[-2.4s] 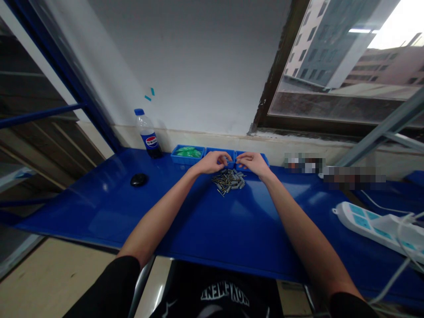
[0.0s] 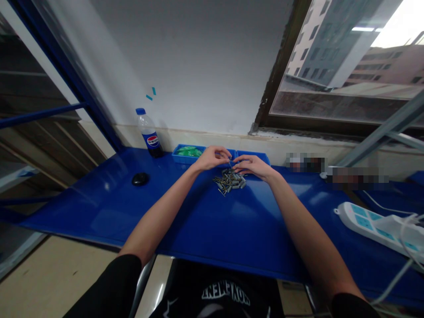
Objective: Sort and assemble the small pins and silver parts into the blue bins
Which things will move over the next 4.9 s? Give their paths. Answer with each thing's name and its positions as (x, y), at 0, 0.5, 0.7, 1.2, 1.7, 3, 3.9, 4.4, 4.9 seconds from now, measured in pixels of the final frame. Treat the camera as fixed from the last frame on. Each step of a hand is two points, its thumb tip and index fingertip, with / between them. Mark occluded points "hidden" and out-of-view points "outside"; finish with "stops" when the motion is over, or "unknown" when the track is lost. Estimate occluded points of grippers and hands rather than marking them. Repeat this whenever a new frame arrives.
left hand: (229, 162)/(231, 158) (231, 165)/(233, 159) (229, 167)/(232, 164) (226, 172)/(232, 171) (225, 171)/(232, 171) (223, 172)/(230, 172) (232, 162)/(235, 159) (219, 174)/(224, 172) (220, 170)/(226, 171)
right hand: (235, 167)/(233, 163) (236, 163)/(236, 162) (239, 157)/(240, 159) (243, 154)/(242, 155) (242, 156)/(241, 156) (239, 158)/(238, 158) (237, 161)/(237, 160) (244, 158)/(244, 156) (243, 159)/(241, 158)

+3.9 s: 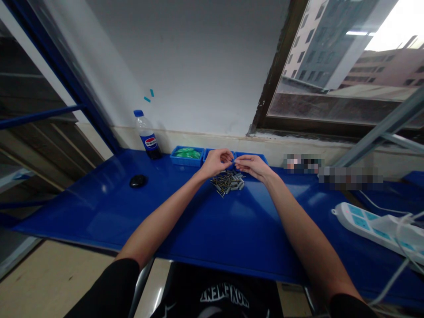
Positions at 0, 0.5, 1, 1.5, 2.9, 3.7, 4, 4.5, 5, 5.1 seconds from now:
small metal pin: hidden hidden hidden hidden hidden (232, 160) (232, 163) (232, 164) (240, 158) hidden
left hand: (230, 164)/(233, 160) (217, 175)/(223, 174) (218, 172)/(225, 172) (229, 166)/(233, 165) (215, 176)/(221, 175) (228, 163)/(232, 159) (225, 164)/(232, 159) (226, 167)/(233, 161) (224, 173)/(227, 169) (220, 175)/(225, 171)
right hand: (235, 162)/(236, 162) (242, 159)/(242, 158) (241, 161)/(240, 159) (235, 165)/(234, 164) (243, 160)/(243, 158) (237, 164)/(235, 160) (235, 164)/(233, 163) (233, 165)/(232, 164) (239, 156)/(241, 160) (244, 155)/(244, 157)

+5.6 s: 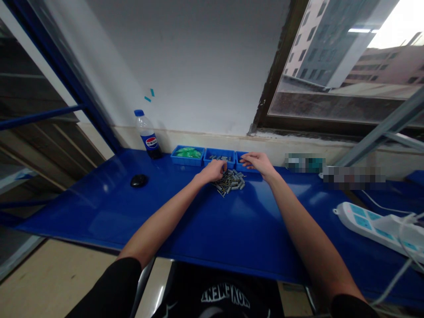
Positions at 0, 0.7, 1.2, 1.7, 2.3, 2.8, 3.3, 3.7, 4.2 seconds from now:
small metal pin: hidden (223, 171) (230, 161) (234, 163) (244, 158) hidden hidden hidden hidden
left hand: (219, 175)/(226, 172) (220, 178)/(225, 172) (229, 162)/(229, 160) (230, 164)/(230, 161) (217, 177)/(223, 174) (215, 178)/(225, 176) (225, 167)/(230, 164) (229, 163)/(230, 160) (230, 164)/(229, 162)
right hand: (243, 157)/(241, 158) (241, 158)/(240, 159) (236, 161)/(235, 162) (235, 163)/(236, 161) (243, 159)/(243, 157) (241, 159)/(240, 158) (238, 161)/(237, 161) stops

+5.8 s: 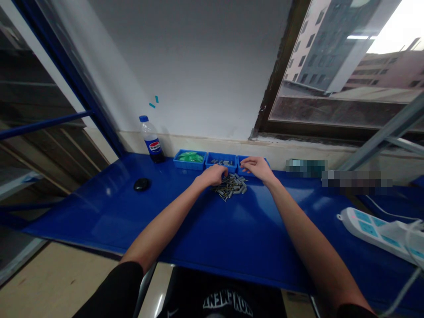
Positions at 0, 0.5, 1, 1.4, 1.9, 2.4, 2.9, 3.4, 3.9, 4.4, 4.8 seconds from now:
small metal pin: hidden hidden (231, 167) (234, 167) (245, 160) hidden hidden hidden hidden hidden hidden
small metal pin: hidden hidden hidden hidden hidden hidden (230, 171) (235, 167) (244, 161) hidden hidden
left hand: (218, 181)/(227, 177) (217, 180)/(227, 178) (226, 169)/(232, 163) (228, 171)/(231, 165) (223, 181)/(229, 176) (222, 182)/(228, 177) (226, 174)/(228, 173) (227, 177)/(228, 173) (220, 182)/(226, 180) (223, 170)/(227, 168) (231, 167)/(233, 165)
right hand: (241, 165)/(241, 164) (242, 165)/(240, 165) (235, 171)/(233, 169) (236, 168)/(236, 165) (245, 163)/(244, 160) (243, 162)/(243, 162) (237, 165)/(237, 166) (236, 167)/(236, 166) (244, 161)/(243, 160) (241, 163)/(240, 163) (235, 167)/(234, 164)

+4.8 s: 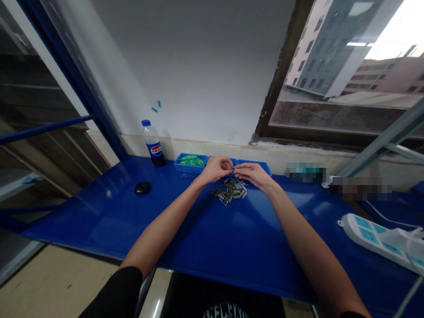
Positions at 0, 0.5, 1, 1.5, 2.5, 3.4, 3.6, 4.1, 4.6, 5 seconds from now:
small metal pin: (233, 169) (246, 164) hidden hidden hidden hidden hidden hidden hidden hidden
small metal pin: hidden hidden hidden (225, 177) (238, 171) hidden hidden hidden hidden hidden
small metal pin: hidden hidden hidden hidden hidden (231, 176) (235, 171) (235, 171) (235, 172) (249, 164)
left hand: (232, 172)/(234, 169) (223, 187)/(227, 182) (222, 184)/(228, 183) (220, 181)/(228, 178) (233, 181)/(232, 178) (228, 180)/(232, 179) (233, 174)/(235, 171) (234, 172)/(235, 169) (232, 175)/(233, 171) (223, 181)/(228, 181)
right hand: (235, 171)/(234, 169) (246, 164)/(245, 164) (245, 164)/(244, 165) (243, 164)/(243, 165) (239, 170)/(239, 168) (241, 169)/(241, 169) (236, 172)/(236, 172) (237, 172)/(237, 170) (238, 173)/(237, 170) (248, 166)/(247, 163)

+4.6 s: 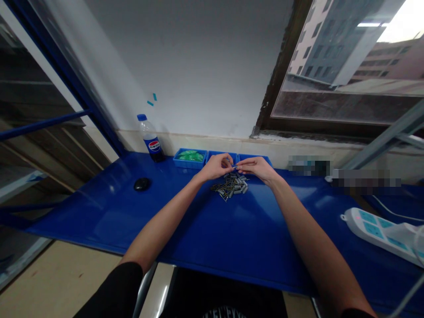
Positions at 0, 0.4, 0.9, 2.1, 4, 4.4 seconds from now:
small metal pin: (235, 167) (250, 158) hidden hidden hidden hidden
left hand: (233, 170)/(233, 166) (223, 176)/(228, 175) (226, 174)/(230, 171) (234, 172)/(236, 173) (226, 178)/(234, 178) (225, 177)/(232, 177)
right hand: (239, 168)/(237, 165) (249, 160)/(248, 158) (239, 167)/(238, 166) (252, 181)/(246, 179) (246, 163)/(244, 161) (243, 166)/(241, 164)

